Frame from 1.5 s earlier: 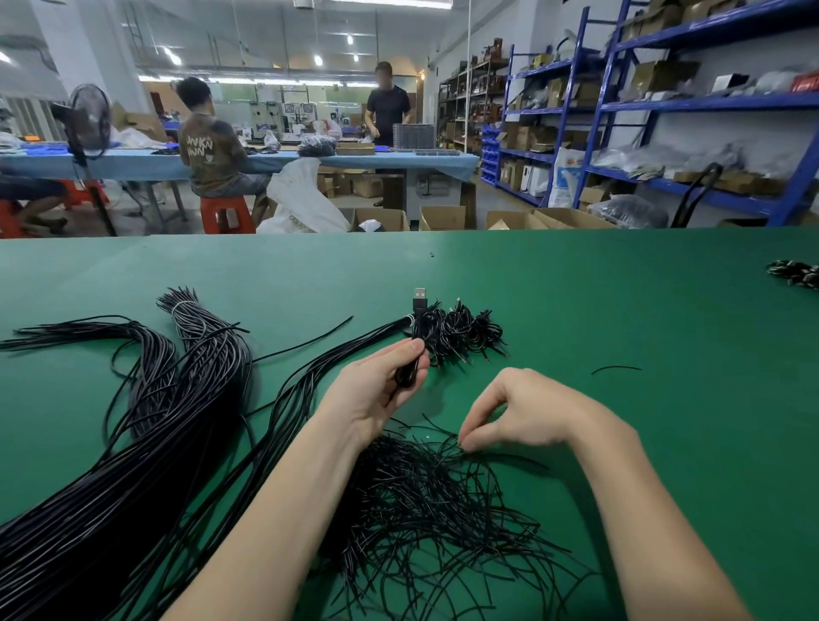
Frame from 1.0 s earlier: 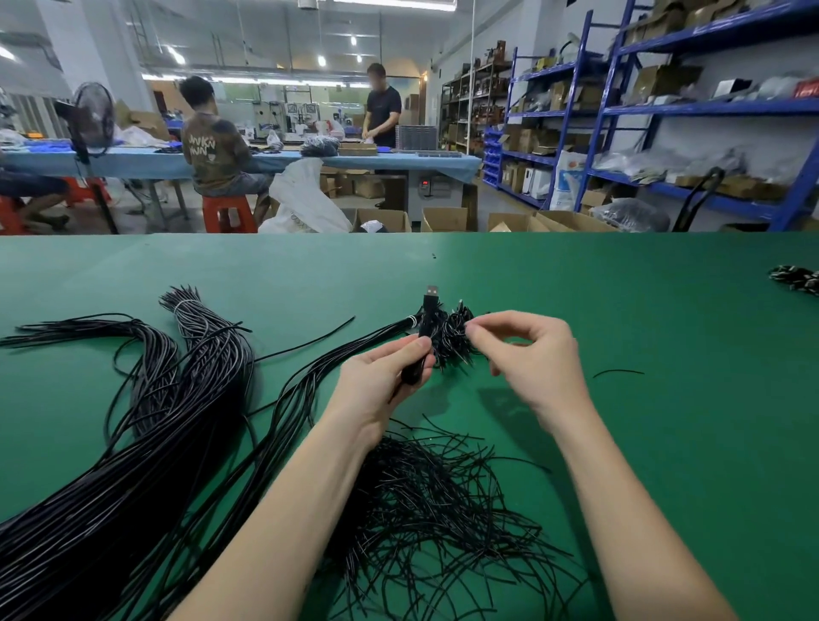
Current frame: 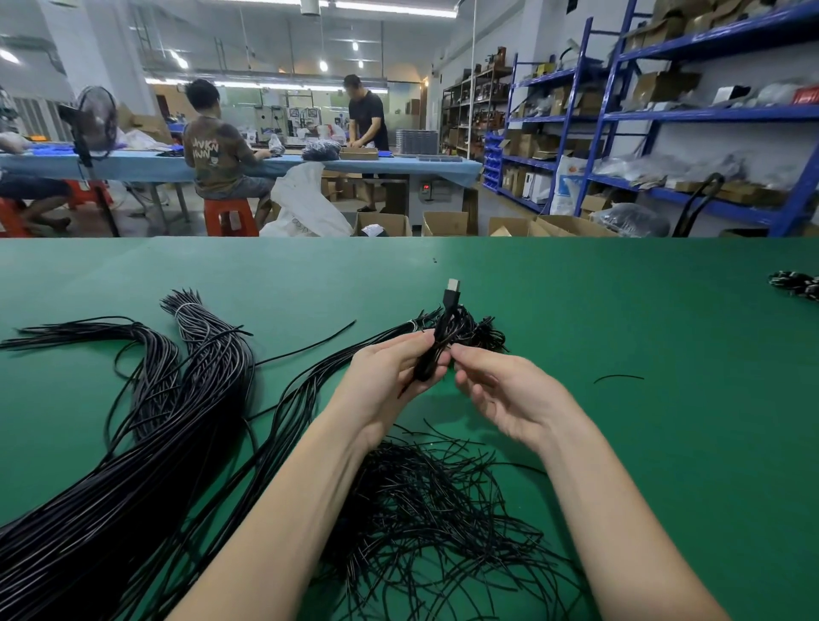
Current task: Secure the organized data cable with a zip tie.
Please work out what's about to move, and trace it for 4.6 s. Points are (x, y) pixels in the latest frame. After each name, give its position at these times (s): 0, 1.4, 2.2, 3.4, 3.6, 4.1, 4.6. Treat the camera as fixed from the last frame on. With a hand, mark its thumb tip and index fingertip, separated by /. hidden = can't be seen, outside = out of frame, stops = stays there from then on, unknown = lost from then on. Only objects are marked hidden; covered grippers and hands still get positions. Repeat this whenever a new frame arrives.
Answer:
black USB data cable: (438, 339) (424, 376) (432, 375) (439, 359) stops
thin black tie: (445, 346) (436, 361) (439, 358) (440, 350) stops
left hand: (433, 341)/(444, 340) (434, 367)/(436, 366) (434, 359)/(441, 360) (442, 356)/(445, 357) stops

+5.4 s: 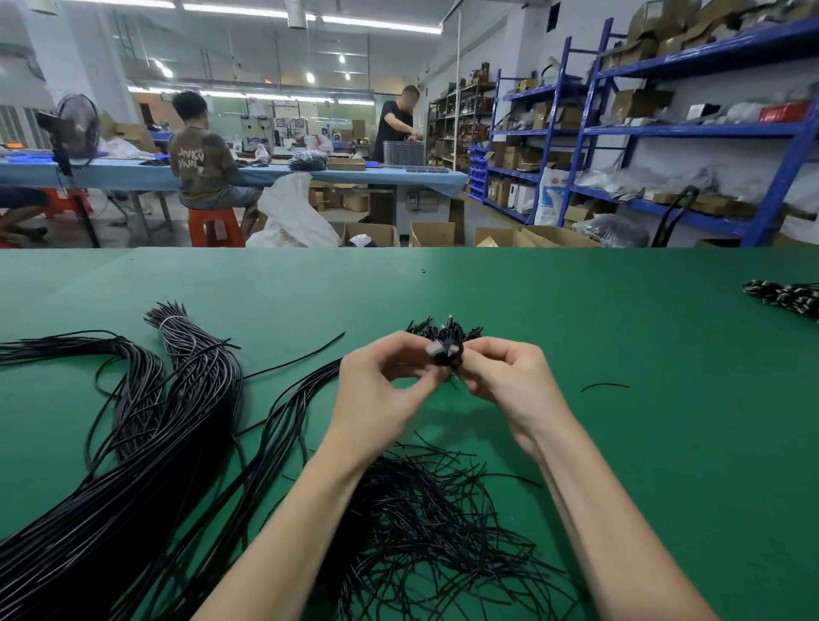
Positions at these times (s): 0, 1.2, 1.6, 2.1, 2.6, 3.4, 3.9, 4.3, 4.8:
black USB data cable: (447, 353) (451, 376) (437, 371) (441, 371) (450, 372) (433, 381) (428, 376) (432, 363) (422, 368)
left hand: (446, 372)/(444, 355) (434, 379)/(443, 368) (436, 369)/(437, 374) (442, 376)/(440, 370) (429, 373)/(442, 354) (437, 370)/(433, 361) (433, 371)/(435, 366) (436, 362)/(432, 356) (426, 363)/(422, 360)
right hand: (448, 351)/(448, 359) (447, 359)/(445, 366) (439, 361)/(443, 364) (443, 358)/(446, 362) (449, 364)/(445, 370) (444, 367)/(442, 375) (433, 376)/(435, 366) (443, 350)/(443, 356) (431, 364)/(431, 362)

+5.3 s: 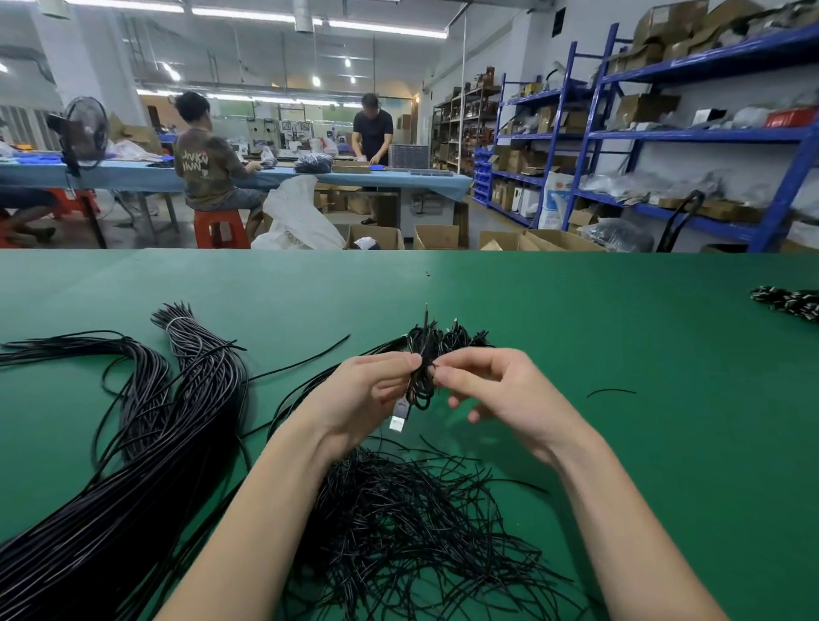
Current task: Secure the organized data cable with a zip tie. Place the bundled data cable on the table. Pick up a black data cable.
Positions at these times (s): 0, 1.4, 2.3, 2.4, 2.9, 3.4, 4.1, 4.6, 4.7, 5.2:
black USB data cable: (422, 369) (439, 398) (441, 336) (452, 347) (456, 351) hidden hidden hidden hidden hidden
black USB data cable: hidden hidden hidden hidden hidden (273, 440) (323, 436) (359, 399) (351, 399) (431, 361)
left hand: (425, 365)/(434, 368) (425, 373)/(417, 353) (407, 372)/(411, 372) (410, 375)/(414, 375) (408, 381)/(413, 385) (346, 386)/(348, 384) (335, 384)/(334, 374) (330, 408)/(334, 396) (339, 413)/(340, 415) (398, 345)/(408, 380)
right hand: (430, 375)/(430, 373) (442, 392)/(439, 390) (448, 345)/(452, 341) (452, 348)/(459, 343) (437, 391)/(436, 394) (419, 412)/(422, 413) (336, 400)/(341, 401) (405, 345)/(397, 347) (418, 341)/(409, 343) (468, 348)/(486, 359)

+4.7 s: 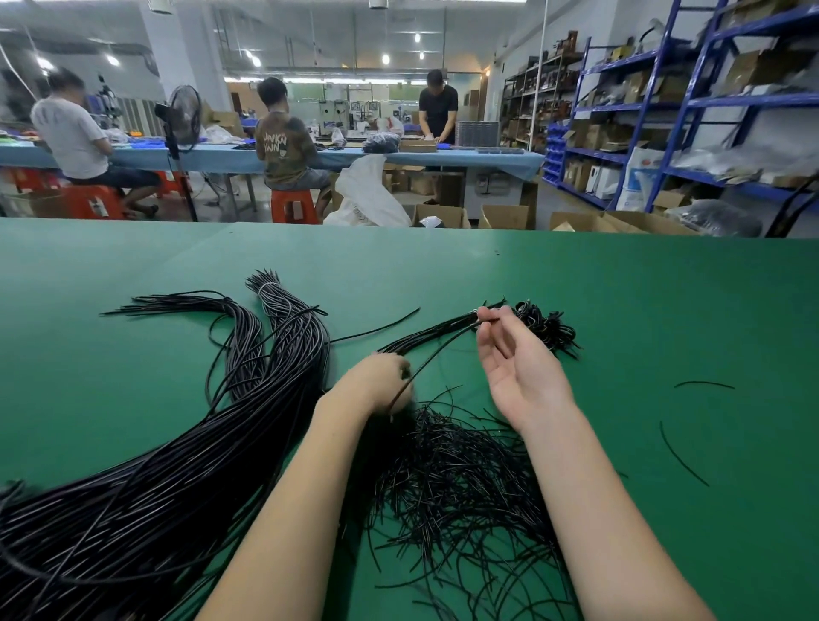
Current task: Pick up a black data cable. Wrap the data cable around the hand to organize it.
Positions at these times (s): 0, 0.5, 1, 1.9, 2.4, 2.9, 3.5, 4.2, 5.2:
black USB data cable: (425, 365) (508, 333) (522, 401) (478, 369) (485, 404) (464, 364) (482, 376) (454, 329) (482, 365)
left hand: (412, 377)/(411, 380) (476, 314)/(484, 349) (497, 316)/(469, 336) (482, 276)/(568, 318) (546, 331)/(580, 421) (457, 289)/(533, 329) (503, 306)/(558, 389) (432, 271)/(513, 286) (492, 313)/(527, 350)
right hand: (496, 312)/(486, 313) (546, 323)/(565, 336) (526, 321)/(514, 334) (494, 399)/(535, 428) (525, 343)/(572, 326) (494, 330)/(504, 357) (529, 365)/(544, 374) (481, 362)/(504, 399) (513, 354)/(512, 356)

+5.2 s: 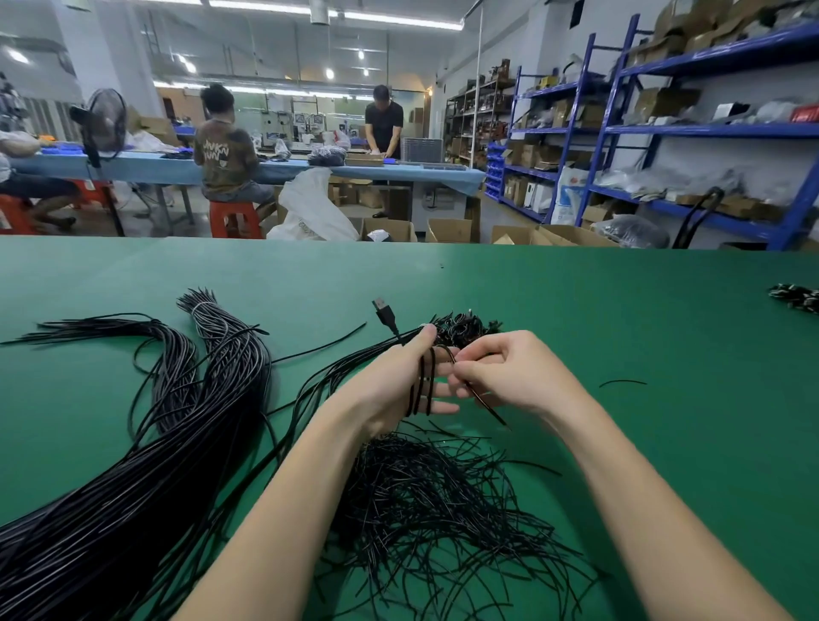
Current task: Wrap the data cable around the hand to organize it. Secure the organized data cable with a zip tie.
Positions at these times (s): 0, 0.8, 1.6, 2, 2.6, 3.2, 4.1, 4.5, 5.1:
black USB data cable: (425, 379) (425, 387) (435, 397) (458, 414) (455, 400) (469, 385) (482, 382) (479, 388) (481, 401)
left hand: (432, 327)/(467, 361) (454, 347)/(471, 354) (476, 367)/(494, 374) (508, 399)/(526, 417) (491, 380)/(500, 401) (477, 353)/(496, 370) (491, 357)/(488, 392) (493, 368)/(505, 393) (497, 380)/(509, 409)
right hand: (453, 367)/(453, 368) (436, 395)/(442, 388) (477, 328)/(484, 337) (451, 352)/(456, 365) (455, 339)/(457, 371) (473, 354)/(470, 352) (472, 335)/(464, 345) (479, 346)/(471, 347) (487, 338)/(486, 335)

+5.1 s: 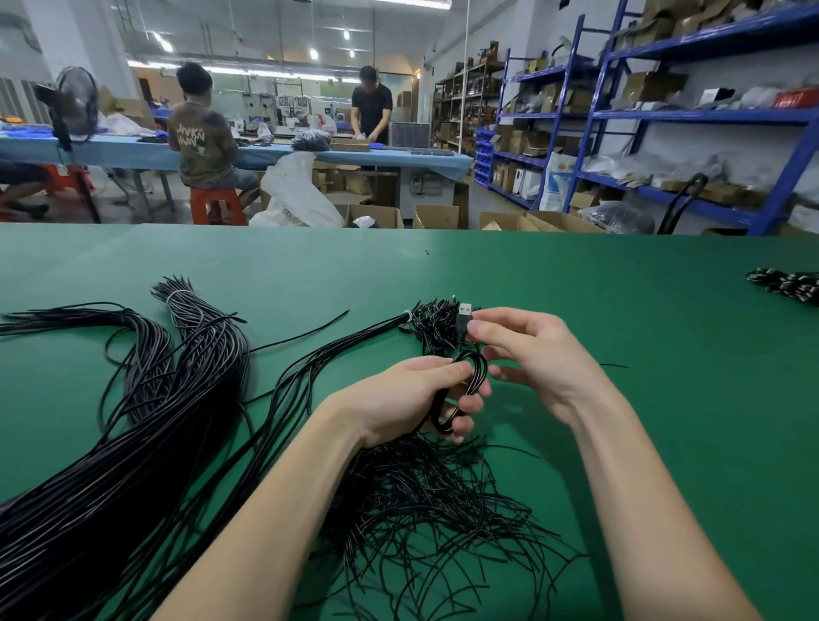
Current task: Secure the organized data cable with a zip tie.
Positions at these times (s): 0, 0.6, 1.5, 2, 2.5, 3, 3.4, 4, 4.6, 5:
black USB data cable: (461, 387) (460, 373) (454, 356) (452, 362) (462, 340) (405, 329) (406, 327) (453, 328) (453, 323) (456, 331)
thin black tie: hidden hidden hidden hidden hidden (431, 419) (447, 389) (451, 336) (440, 323) (451, 335)
left hand: (477, 365)/(488, 394) (472, 357)/(471, 381) (452, 337)/(447, 351) (463, 356)/(451, 356) (464, 351)/(455, 351) (410, 325)/(413, 326) (411, 326)/(413, 326) (447, 342)/(447, 338) (439, 328)/(449, 331) (442, 332)/(453, 332)
right hand: (467, 323)/(466, 320) (444, 331)/(446, 340) (446, 324)/(448, 340) (456, 318)/(457, 333) (464, 308)/(460, 322) (438, 421)/(444, 423) (458, 400)/(461, 400) (451, 338)/(453, 344) (446, 329)/(452, 335) (451, 353)/(446, 351)

